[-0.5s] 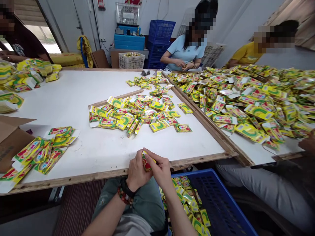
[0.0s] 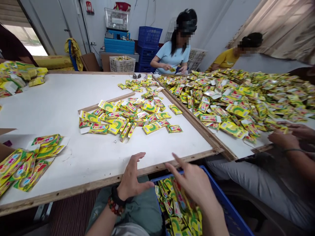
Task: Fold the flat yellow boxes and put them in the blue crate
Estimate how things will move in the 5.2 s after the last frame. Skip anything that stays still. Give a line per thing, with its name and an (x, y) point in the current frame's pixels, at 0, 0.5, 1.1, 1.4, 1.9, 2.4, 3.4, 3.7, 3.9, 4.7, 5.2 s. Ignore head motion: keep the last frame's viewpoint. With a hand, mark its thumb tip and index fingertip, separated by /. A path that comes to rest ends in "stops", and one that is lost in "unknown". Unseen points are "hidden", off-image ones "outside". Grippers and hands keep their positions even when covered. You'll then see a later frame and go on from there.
yellow printed box: (174, 129) (160, 134) (145, 167) (144, 167) (165, 186) hidden hidden hidden hidden hidden hidden
yellow printed box: hidden hidden (147, 141) (147, 141) (147, 141) (150, 138) (145, 170) (141, 169) (140, 170) hidden hidden
yellow printed box: (131, 130) (131, 130) (131, 130) (131, 130) (131, 130) (131, 130) (131, 130) (131, 130) (131, 130) (131, 130) (139, 157)
left hand: (153, 181)/(145, 155) (145, 161)/(140, 148) (148, 170)/(141, 158) (149, 170)/(143, 158) (156, 185)/(152, 166) (138, 163)/(137, 151) (149, 172)/(144, 156) (148, 171)/(143, 155) (148, 170)/(143, 156) (139, 165)/(141, 165) (133, 167)/(128, 147)
right hand: (166, 160)/(168, 150) (164, 131)/(164, 135) (143, 164)/(145, 150) (143, 161)/(141, 155) (167, 179)/(161, 168) (142, 144)/(142, 135) (146, 160)/(143, 153) (143, 161)/(141, 153) (141, 163)/(139, 154) (154, 162)/(152, 149) (139, 157)/(134, 158)

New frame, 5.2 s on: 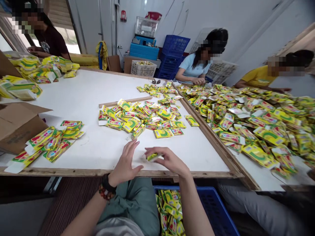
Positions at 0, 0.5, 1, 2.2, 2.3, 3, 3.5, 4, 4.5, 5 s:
yellow printed box: (152, 157) (153, 164) (150, 165) hidden hidden hidden hidden hidden hidden hidden
yellow printed box: hidden (195, 141) (195, 141) (183, 138) (181, 140) (156, 164) (155, 163) (156, 171) (160, 170) hidden
yellow printed box: (163, 134) (163, 134) (163, 134) (163, 134) (163, 134) (163, 134) (163, 134) (163, 134) (163, 134) (147, 138)
left hand: (143, 165)/(142, 145) (154, 172)/(150, 156) (153, 172)/(147, 154) (150, 166)/(152, 160) (153, 166)/(153, 152) (153, 175)/(149, 157) (153, 173)/(150, 157) (156, 183)/(157, 168) (156, 178)/(153, 159) (140, 160)/(135, 148)
right hand: (150, 157)/(145, 157) (158, 163)/(159, 150) (147, 168)/(146, 158) (186, 132)/(187, 136) unknown

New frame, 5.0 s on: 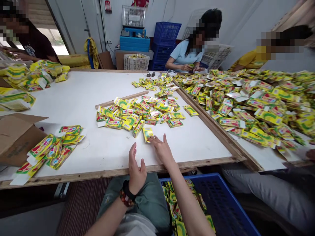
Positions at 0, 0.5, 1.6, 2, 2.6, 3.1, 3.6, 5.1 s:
yellow printed box: (148, 134) (154, 161) (151, 161) (192, 196) hidden hidden hidden hidden
yellow printed box: hidden hidden (201, 145) (201, 145) (165, 149) (145, 155) (142, 153) (155, 163)
left hand: (143, 158)/(137, 146) (158, 166)/(149, 152) (157, 165)/(153, 156) (165, 177)/(161, 156) (159, 157)/(153, 146) (145, 159)/(146, 148) (133, 151)/(144, 149) (159, 166)/(154, 153)
right hand: (155, 145)/(146, 139) (155, 156)/(151, 148) (150, 158)/(146, 148) (184, 170)/(183, 165) (162, 152)/(179, 138) (149, 169)/(148, 160) (142, 166)/(142, 159) (155, 159)/(153, 151)

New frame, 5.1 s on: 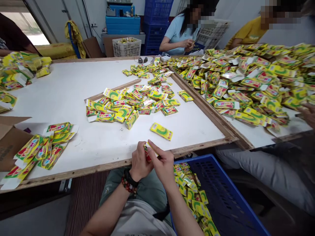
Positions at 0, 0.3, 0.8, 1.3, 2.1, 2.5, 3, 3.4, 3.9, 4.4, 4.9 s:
yellow printed box: (161, 131) (161, 131) (161, 131) (150, 146) (148, 152) (149, 153) hidden hidden hidden hidden hidden
yellow printed box: (123, 114) (123, 114) (123, 114) (123, 114) (123, 114) (123, 114) (123, 114) (139, 151) (145, 155) (143, 155) (167, 171)
left hand: (153, 155)/(148, 143) (152, 153)/(146, 144) (148, 150)/(150, 145) (151, 151)/(145, 134) (153, 155)/(148, 143) (153, 159)/(150, 145) (124, 120)/(125, 113) (142, 152)/(141, 144) (146, 159)/(141, 150) (148, 158)/(140, 143) (149, 154)/(147, 137)
right hand: (148, 149)/(146, 141) (142, 152)/(140, 141) (175, 151)/(167, 136) (156, 140)/(150, 134) (149, 147)/(145, 140) (152, 155)/(146, 145) (156, 162)/(153, 153) (145, 146)/(139, 138) (146, 153)/(141, 144) (142, 149)/(138, 141) (170, 164)/(167, 155)

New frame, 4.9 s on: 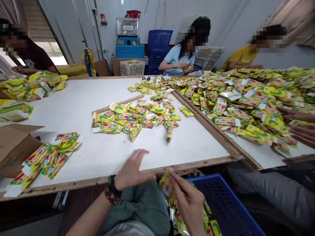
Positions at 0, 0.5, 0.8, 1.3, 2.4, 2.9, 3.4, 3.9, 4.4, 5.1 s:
yellow printed box: (135, 132) (136, 136) (140, 154) (149, 158) (147, 164) (148, 167) (150, 166) (153, 166) (150, 168) (152, 168)
left hand: (150, 167)/(148, 149) (134, 142)/(135, 139) (141, 166)/(144, 164) (150, 168)/(141, 149) (152, 167)/(148, 161) (155, 171)/(148, 157) (157, 172)/(149, 158) (159, 175)/(150, 157) (157, 174)/(149, 158) (155, 173)/(151, 161)
right hand: (171, 179)/(168, 169) (164, 168)/(164, 156) (143, 149)/(152, 140) (153, 160)/(158, 146) (145, 167)/(141, 158) (149, 164)/(146, 156) (153, 161)/(150, 152) (151, 165)/(146, 152) (150, 165)/(147, 157) (150, 169)/(150, 158)

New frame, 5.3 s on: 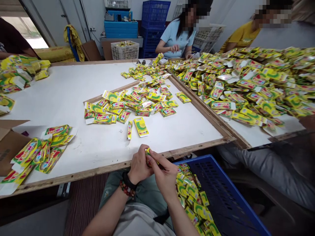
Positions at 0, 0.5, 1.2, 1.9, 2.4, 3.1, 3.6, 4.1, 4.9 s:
yellow printed box: (141, 127) (141, 127) (147, 154) (149, 153) (148, 153) (145, 154) hidden hidden hidden
yellow printed box: (129, 130) (129, 130) (129, 130) (129, 130) (129, 130) (129, 130) (130, 130) (140, 146) (145, 159)
left hand: (153, 161)/(149, 149) (149, 153)/(148, 150) (153, 157)/(140, 140) (155, 159)/(145, 146) (154, 158)/(146, 142) (153, 156)/(146, 145) (128, 140)/(134, 128) (139, 150)/(138, 138) (150, 164)/(140, 151)
right hand: (149, 158)/(148, 150) (174, 158)/(174, 149) (153, 152)/(148, 144) (145, 150)/(140, 142) (148, 156)/(143, 147) (145, 151)/(141, 144) (174, 162)/(174, 155) (142, 149)/(140, 140) (143, 155)/(141, 147)

